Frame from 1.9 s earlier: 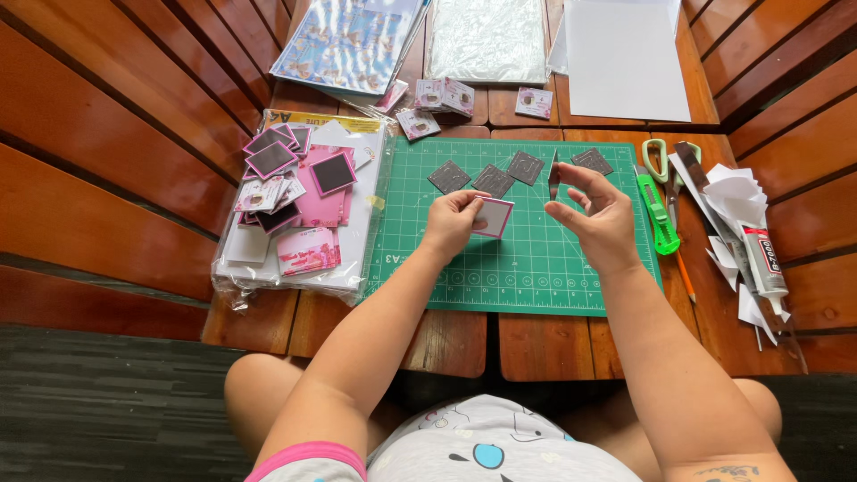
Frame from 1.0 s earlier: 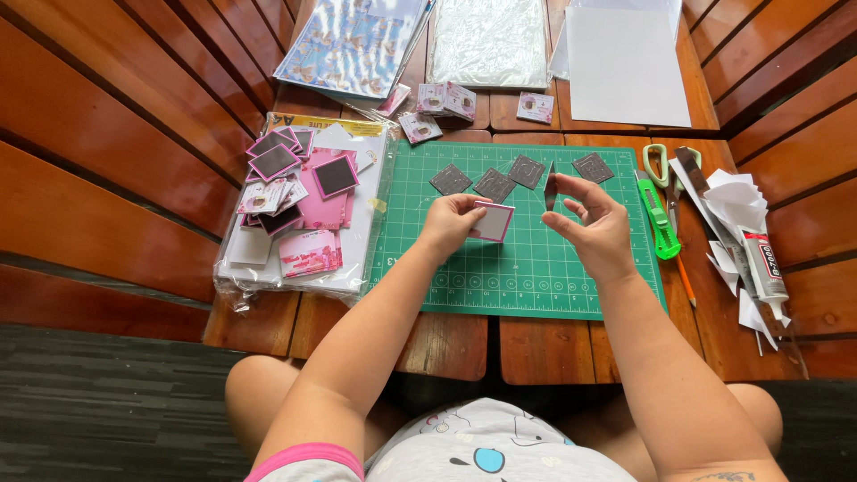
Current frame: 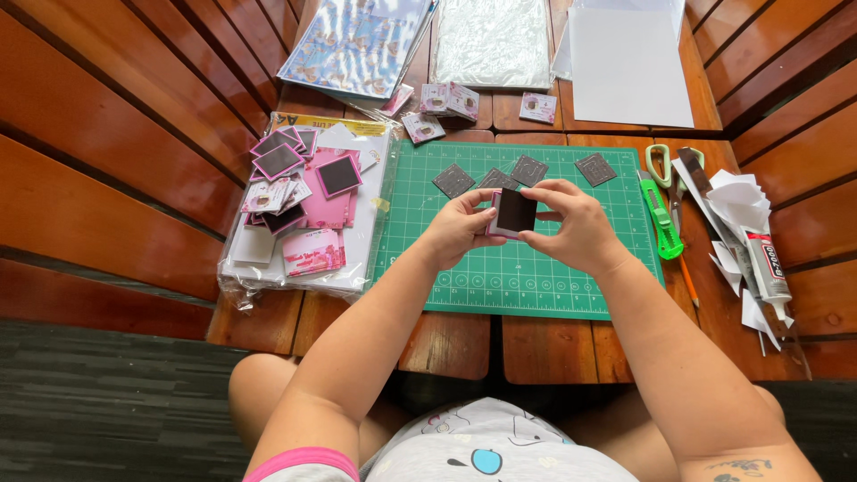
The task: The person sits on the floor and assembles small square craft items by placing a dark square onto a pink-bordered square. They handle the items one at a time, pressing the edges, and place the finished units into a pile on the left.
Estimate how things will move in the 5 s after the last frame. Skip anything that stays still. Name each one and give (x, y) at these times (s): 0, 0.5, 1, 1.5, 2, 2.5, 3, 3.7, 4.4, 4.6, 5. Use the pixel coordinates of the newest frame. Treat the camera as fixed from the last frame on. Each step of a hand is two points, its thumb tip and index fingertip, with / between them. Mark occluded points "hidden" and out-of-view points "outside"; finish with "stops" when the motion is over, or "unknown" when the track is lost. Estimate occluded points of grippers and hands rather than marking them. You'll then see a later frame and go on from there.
pink-bordered square card: (501, 216) (508, 212) (509, 210) (504, 199) (501, 197) (501, 197) (501, 196) (498, 196) stops
dark square magnet: (517, 212) (516, 211) (512, 209) (508, 198) (505, 198) (505, 197) (503, 196) (500, 194) stops
left hand: (497, 210)/(504, 194) (498, 209)/(509, 189) (493, 205)/(506, 185) (488, 194)/(500, 174) (485, 191)/(497, 172) (484, 193)/(496, 171) (483, 193)/(497, 172) (485, 191)/(495, 172) (482, 188)/(490, 167) stops
right hand: (525, 236)/(526, 191) (524, 236)/(522, 194) (523, 232)/(517, 191) (520, 221)/(513, 181) (517, 222)/(508, 181) (516, 221)/(510, 179) (515, 221)/(508, 179) (514, 222)/(508, 179) (508, 219)/(504, 177) stops

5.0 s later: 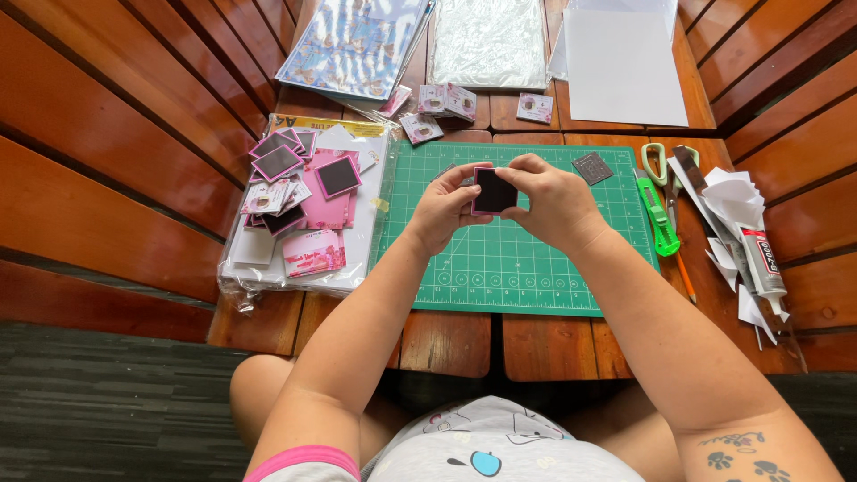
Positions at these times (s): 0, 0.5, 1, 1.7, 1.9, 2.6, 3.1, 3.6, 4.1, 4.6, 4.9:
right hand: (505, 219)/(501, 176) (506, 219)/(500, 177) (505, 220)/(500, 176) (500, 222)/(495, 181) (499, 223)/(492, 182) (498, 222)/(493, 182) (498, 220)/(493, 179) (501, 215)/(497, 171) (503, 212)/(497, 169) (530, 163)/(537, 131) (522, 165)/(517, 166)

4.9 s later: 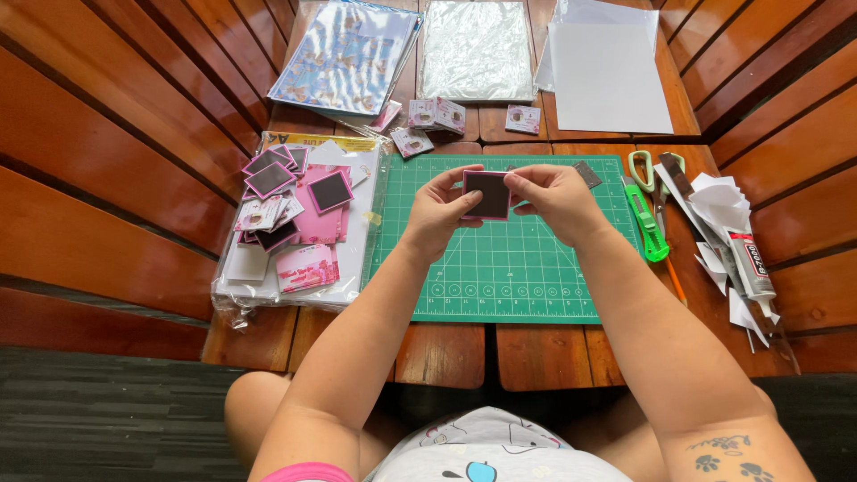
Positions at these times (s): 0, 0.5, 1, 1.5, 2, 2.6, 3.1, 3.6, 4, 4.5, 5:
pink-bordered square card: (486, 194) (497, 168) (502, 144) (503, 151) (501, 149) (509, 140) (507, 131) (506, 136) (505, 150) stops
dark square magnet: (486, 194) (497, 168) (501, 144) (502, 151) (501, 150) (508, 140) (506, 130) (506, 135) (504, 150) stops
left hand: (482, 192)/(480, 167) (490, 156)/(490, 153) (507, 161)/(496, 153) (502, 136)/(497, 136) (510, 129)/(501, 132) (509, 146)/(502, 144) (503, 140)/(499, 139) (506, 156)/(497, 151) (504, 145)/(495, 138) (503, 138)/(499, 134) (499, 137)/(497, 132)
right hand: (509, 177)/(504, 177) (515, 142)/(508, 153) (502, 163)/(509, 157) (500, 166)/(510, 158) (512, 127)/(511, 132) (525, 118)/(522, 124) (500, 150)/(511, 150) (501, 159)/(512, 156) (508, 140)/(513, 138) (506, 139)/(510, 138) (515, 135)/(514, 133)

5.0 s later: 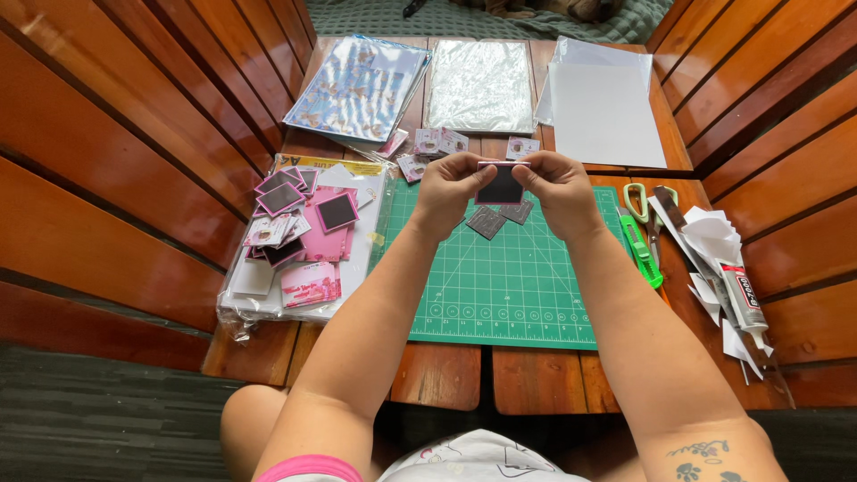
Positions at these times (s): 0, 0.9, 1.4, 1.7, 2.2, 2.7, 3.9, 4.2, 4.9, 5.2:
pink-bordered square card: (499, 183) (505, 175) (483, 201) (480, 204) (423, 170) hidden (320, 181) stops
dark square magnet: (499, 185) (509, 174) (489, 200) (486, 203) (426, 171) hidden hidden hidden hidden hidden
pink-bordered square card: (522, 147) (522, 147) (522, 147) (522, 147) (522, 147) (522, 147) (522, 147) (519, 155) (501, 201) (478, 232)
left hand: (498, 167)/(496, 163) (509, 193)/(501, 171) (487, 203)/(481, 191) (490, 202)/(480, 195) (430, 171)/(422, 162) (330, 181)/(327, 187) (420, 219)/(423, 209) (405, 216)/(409, 209) (499, 207)/(501, 198) (471, 227)/(474, 216)
right hand: (512, 166)/(512, 164) (507, 191)/(517, 186) (490, 224)/(497, 214) (486, 216)/(492, 205) (485, 215)/(491, 176) (584, 183)/(589, 175) (525, 177)/(534, 148) (520, 176)/(528, 157) (531, 193)/(530, 182) (571, 216)/(592, 190)

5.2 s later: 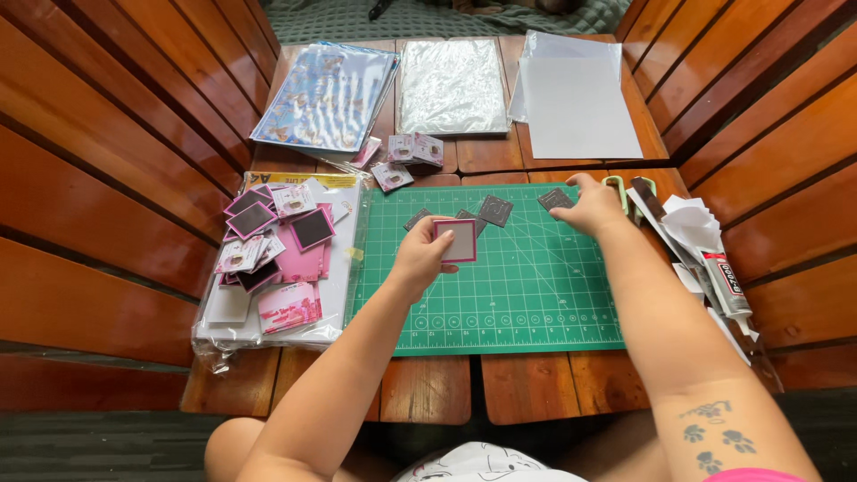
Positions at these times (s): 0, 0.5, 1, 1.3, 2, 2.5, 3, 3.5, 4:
pink-bordered square card: (455, 241) (439, 245) (457, 227) (451, 234) (471, 230) (476, 231) (462, 233) (449, 227) (454, 223)
dark square magnet: (554, 201) (552, 201) (487, 214) (481, 232) (475, 198) (482, 197) (506, 184) (464, 226) (462, 222)
left hand: (449, 234)/(452, 222) (435, 239)/(437, 228) (472, 250)/(466, 208) (484, 256)/(472, 215) (463, 206)/(476, 207) (476, 207)/(483, 207) (458, 240)/(463, 210) (439, 224)/(448, 195) (441, 219)/(453, 193)
right hand: (551, 213)/(569, 185) (548, 220)/(562, 188) (504, 233)/(489, 172) (503, 249)/(469, 196) (472, 226)/(497, 170) (474, 215)/(493, 177) (495, 204)/(523, 158) (475, 246)/(461, 205) (474, 241)/(460, 195)

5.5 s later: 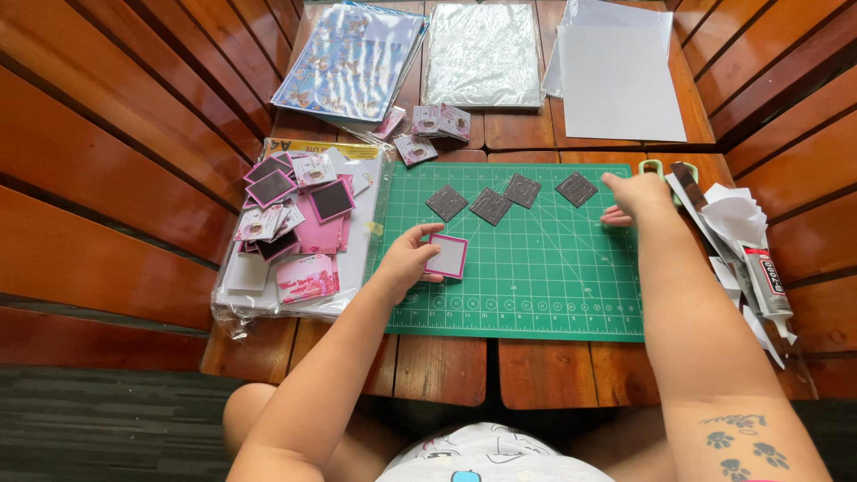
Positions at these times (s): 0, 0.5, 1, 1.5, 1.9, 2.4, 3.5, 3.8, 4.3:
pink-bordered square card: (446, 256) (451, 253) (456, 251) (466, 261) (466, 261) (466, 261) (465, 258) (475, 258) (487, 225)
dark square magnet: (490, 205) (490, 205) (482, 198) (497, 228) (503, 229) (504, 213) (558, 192) (570, 194) (551, 199)
left hand: (437, 248)/(441, 226) (446, 246)/(449, 221) (452, 241)/(454, 218) (490, 264)/(466, 210) (502, 255)/(490, 209) (498, 239)/(489, 199) (462, 280)/(460, 243) (464, 283)/(472, 238) (475, 216)/(479, 216)
right hand: (601, 171)/(625, 193) (480, 221)/(479, 174) (484, 220)/(469, 169) (502, 250)/(473, 189) (510, 250)/(479, 179) (529, 237)/(532, 148) (566, 205)/(555, 169) (580, 206)/(567, 174) (542, 235)/(554, 178)

